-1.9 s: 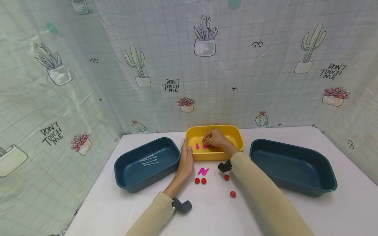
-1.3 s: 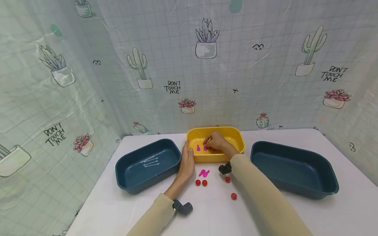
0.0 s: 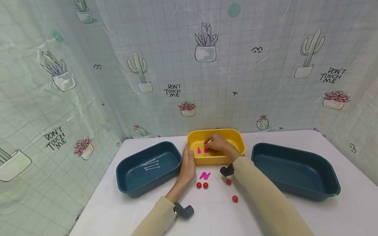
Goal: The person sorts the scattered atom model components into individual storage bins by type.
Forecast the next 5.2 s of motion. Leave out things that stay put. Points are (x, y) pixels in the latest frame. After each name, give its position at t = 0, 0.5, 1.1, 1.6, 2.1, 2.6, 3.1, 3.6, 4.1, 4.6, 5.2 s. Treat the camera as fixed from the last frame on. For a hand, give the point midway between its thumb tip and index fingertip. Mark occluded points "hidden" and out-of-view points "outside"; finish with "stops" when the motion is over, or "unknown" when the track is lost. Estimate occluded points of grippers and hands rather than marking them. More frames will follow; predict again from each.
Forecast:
right hand: (203, 146) (204, 143) (208, 161) (207, 173) (206, 176) (207, 178) stops

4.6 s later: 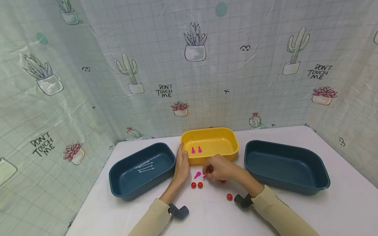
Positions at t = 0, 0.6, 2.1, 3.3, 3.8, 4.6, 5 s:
pink teardrop-shaped model piece: (206, 176) (206, 174) (205, 171) (206, 138) (206, 139) (206, 146) (206, 148)
right hand: (204, 178) (204, 176) (201, 171) (203, 137) (204, 137) (204, 143) (203, 145)

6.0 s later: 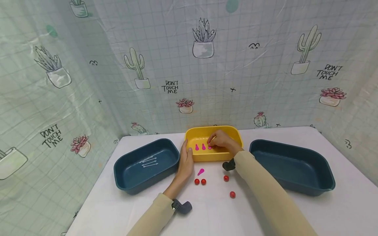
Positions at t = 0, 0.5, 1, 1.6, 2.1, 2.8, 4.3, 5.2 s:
pink teardrop-shaped model piece: (201, 172) (201, 172) (201, 172) (201, 172) (201, 172) (201, 172) (203, 173) (208, 174)
right hand: (207, 144) (207, 145) (207, 144) (210, 141) (208, 143) (203, 167) (201, 177) (206, 177)

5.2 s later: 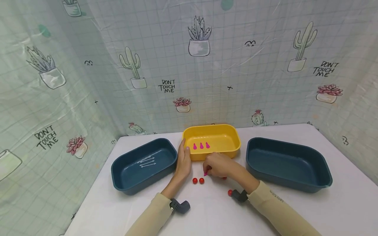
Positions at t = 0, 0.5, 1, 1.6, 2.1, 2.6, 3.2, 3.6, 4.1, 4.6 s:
pink teardrop-shaped model piece: (206, 172) (207, 172) (207, 172) (207, 171) (207, 170) (208, 166) (208, 159) (210, 156) (211, 152) (214, 143)
right hand: (204, 176) (205, 175) (205, 175) (205, 175) (204, 173) (205, 168) (205, 162) (205, 157) (207, 152) (211, 143)

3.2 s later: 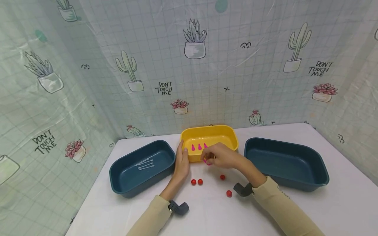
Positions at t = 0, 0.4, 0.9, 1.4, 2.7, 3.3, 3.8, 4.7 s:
pink teardrop-shaped model piece: (206, 161) (207, 158) (208, 153) (211, 145) (211, 130) (211, 133) (211, 136) (212, 142)
right hand: (203, 163) (203, 158) (204, 154) (208, 145) (209, 128) (208, 130) (208, 133) (210, 140)

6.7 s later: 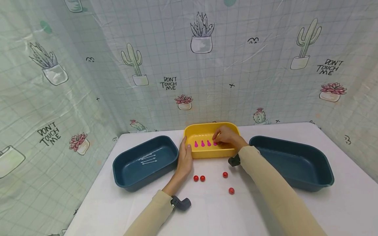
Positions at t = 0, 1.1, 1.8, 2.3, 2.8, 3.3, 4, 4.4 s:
right hand: (212, 141) (213, 136) (211, 141) (216, 151) (252, 144) (297, 136) (311, 141) (314, 144)

